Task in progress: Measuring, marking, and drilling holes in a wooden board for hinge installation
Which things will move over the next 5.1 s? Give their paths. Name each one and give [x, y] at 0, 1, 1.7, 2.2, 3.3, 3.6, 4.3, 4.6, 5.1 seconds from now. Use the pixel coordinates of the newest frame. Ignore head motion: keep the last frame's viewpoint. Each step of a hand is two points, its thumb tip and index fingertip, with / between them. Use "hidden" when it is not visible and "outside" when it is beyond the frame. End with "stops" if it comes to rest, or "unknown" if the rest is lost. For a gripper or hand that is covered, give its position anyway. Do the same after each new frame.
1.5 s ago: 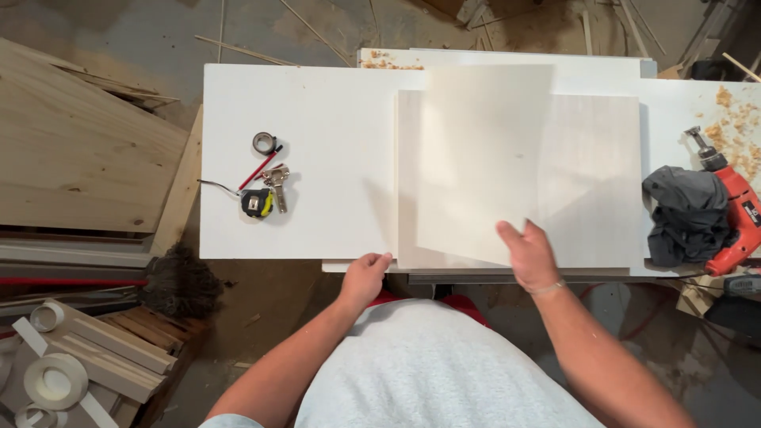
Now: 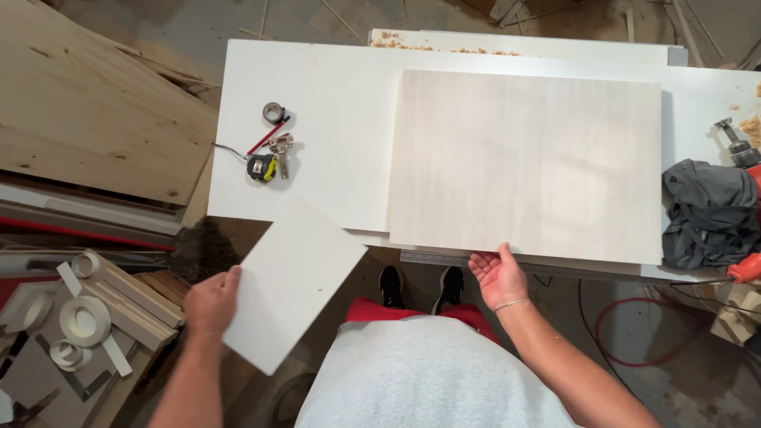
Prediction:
small white board: [291, 285] [410, 257] [410, 261] [415, 255] [449, 255] stops
large pale wood-grain panel: [526, 166] [533, 163] [523, 166] [525, 167] [508, 167] [511, 165] [516, 161] [518, 160] [521, 157]
left hand: [241, 271]/[240, 286] [388, 199]/[377, 190] [365, 283]/[374, 233] [370, 264]/[388, 221] [389, 228]/[376, 205] [386, 223]/[363, 203] [403, 229]/[383, 206] [402, 228]/[383, 205] [415, 245]/[401, 203]
right hand: [507, 242]/[487, 250] [515, 237]/[496, 246] [501, 243]/[487, 255] [505, 244]/[493, 254] [632, 259]/[641, 268] [636, 249]/[638, 250] [643, 251]/[642, 254] [634, 250]/[638, 254] [636, 244]/[644, 247]

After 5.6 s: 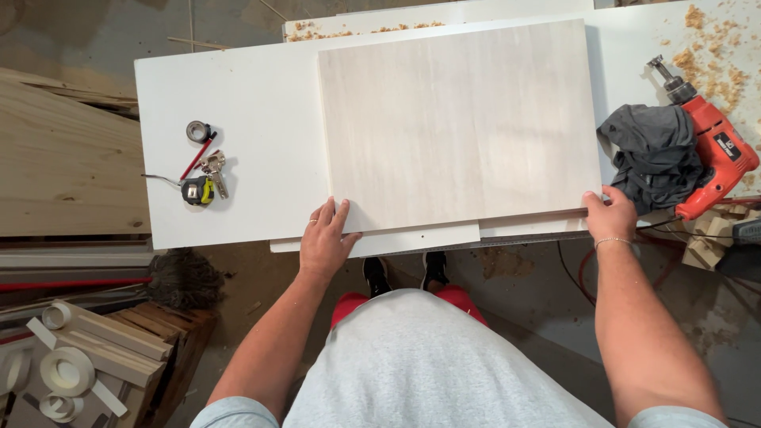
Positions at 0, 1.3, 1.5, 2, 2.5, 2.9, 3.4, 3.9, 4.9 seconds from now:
red electric drill: [717, 138] [716, 136] [719, 131] [659, 184] [560, 255] [474, 284] [411, 309] [474, 241] [462, 222]
left hand: [357, 235]/[344, 202] [363, 218]/[346, 198] [361, 217]/[344, 200] [569, 235]/[587, 197] [476, 252]/[480, 238] [404, 279]/[400, 273] [373, 317]/[362, 307] [425, 292]/[417, 298] [353, 277]/[344, 272]
right hand: [589, 195]/[599, 191] [731, 164]/[705, 174] [732, 167]/[707, 172] [684, 231]/[665, 214] [593, 278]/[586, 249] [518, 293]/[503, 270] [466, 304]/[441, 260] [494, 230]/[479, 219] [515, 241]/[480, 193]

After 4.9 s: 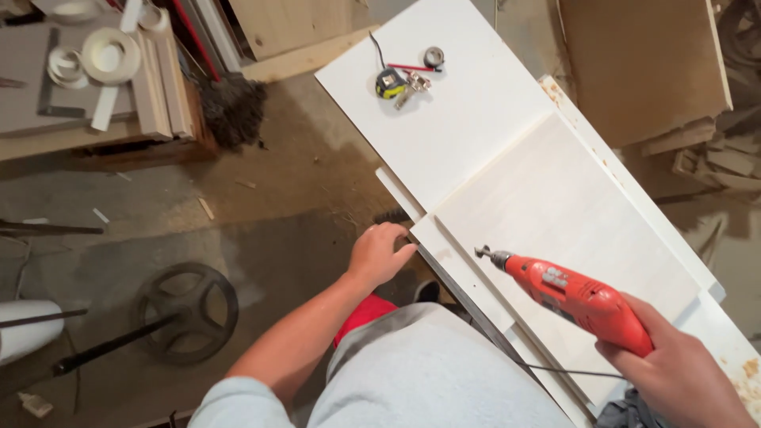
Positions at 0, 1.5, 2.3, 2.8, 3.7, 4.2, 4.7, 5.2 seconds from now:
red electric drill: [571, 297] [548, 249] [551, 239] [554, 246] [533, 244] [531, 245] [528, 244] [525, 249]
left hand: [413, 245]/[406, 235] [457, 240]/[465, 235] [458, 240]/[465, 233] [451, 240]/[463, 231] [447, 234]/[458, 228] [446, 235]/[455, 228] [448, 230]/[458, 227] [450, 228]/[460, 226]
right hand: [606, 345]/[605, 295] [587, 285]/[571, 242] [588, 273]/[570, 238] [586, 275]/[566, 237] [559, 283]/[561, 244] [556, 281]/[551, 242] [545, 282]/[552, 243] [546, 290]/[551, 247]

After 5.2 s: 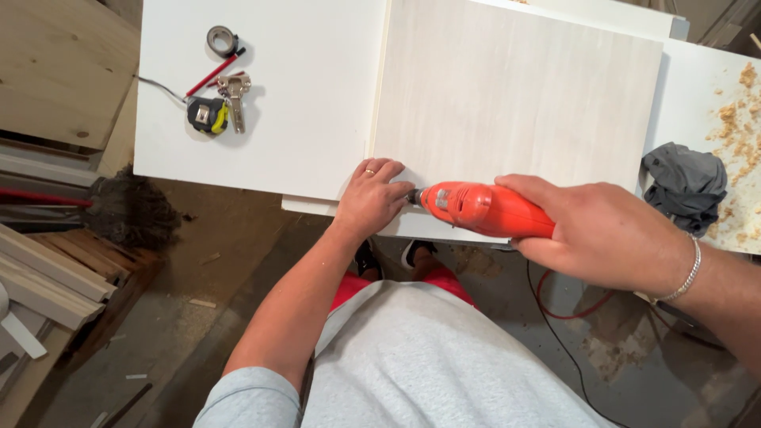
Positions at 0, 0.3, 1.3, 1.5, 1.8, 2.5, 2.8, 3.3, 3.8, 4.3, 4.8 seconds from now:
right hand: [527, 244]/[502, 183] [529, 246]/[504, 185] [535, 241]/[502, 181] [527, 246]/[498, 181] [526, 245]/[492, 177] [543, 232]/[492, 174] [542, 236]/[492, 179] [543, 251]/[500, 189] stops

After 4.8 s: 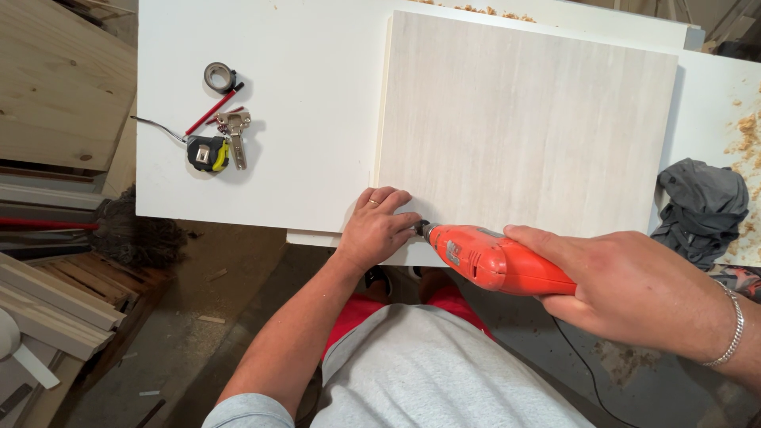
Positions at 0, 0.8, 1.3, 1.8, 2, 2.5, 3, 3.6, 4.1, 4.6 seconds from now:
red electric drill: [493, 259] [485, 262] [512, 261] [522, 258] [527, 258] [527, 261] [528, 253] stops
left hand: [410, 228]/[415, 221] [409, 235]/[415, 203] [519, 309]/[495, 233] [510, 306]/[482, 239] [509, 306]/[481, 239] [512, 310]/[485, 243] [511, 300]/[482, 238] [504, 299]/[476, 236] stops
right hand: [555, 298]/[509, 233] [549, 305]/[502, 232] [567, 296]/[525, 227] [579, 289]/[552, 217] [585, 290]/[556, 215] [575, 296]/[548, 222] [585, 289]/[554, 216] stops

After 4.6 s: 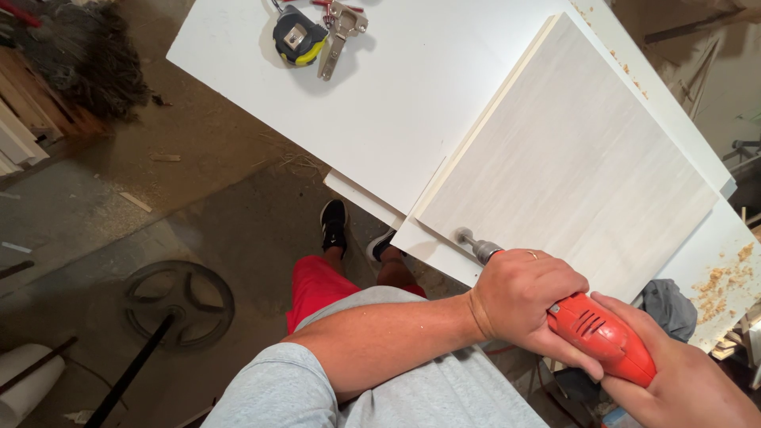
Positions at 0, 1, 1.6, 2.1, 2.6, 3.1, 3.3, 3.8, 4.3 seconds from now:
left hand: [597, 381]/[570, 298] [593, 383]/[566, 301] [590, 385]/[565, 302] [591, 380]/[565, 299] [589, 379]/[563, 298] [587, 382]/[562, 301] [585, 380]/[560, 297] [578, 379]/[558, 295] [579, 377]/[558, 295]

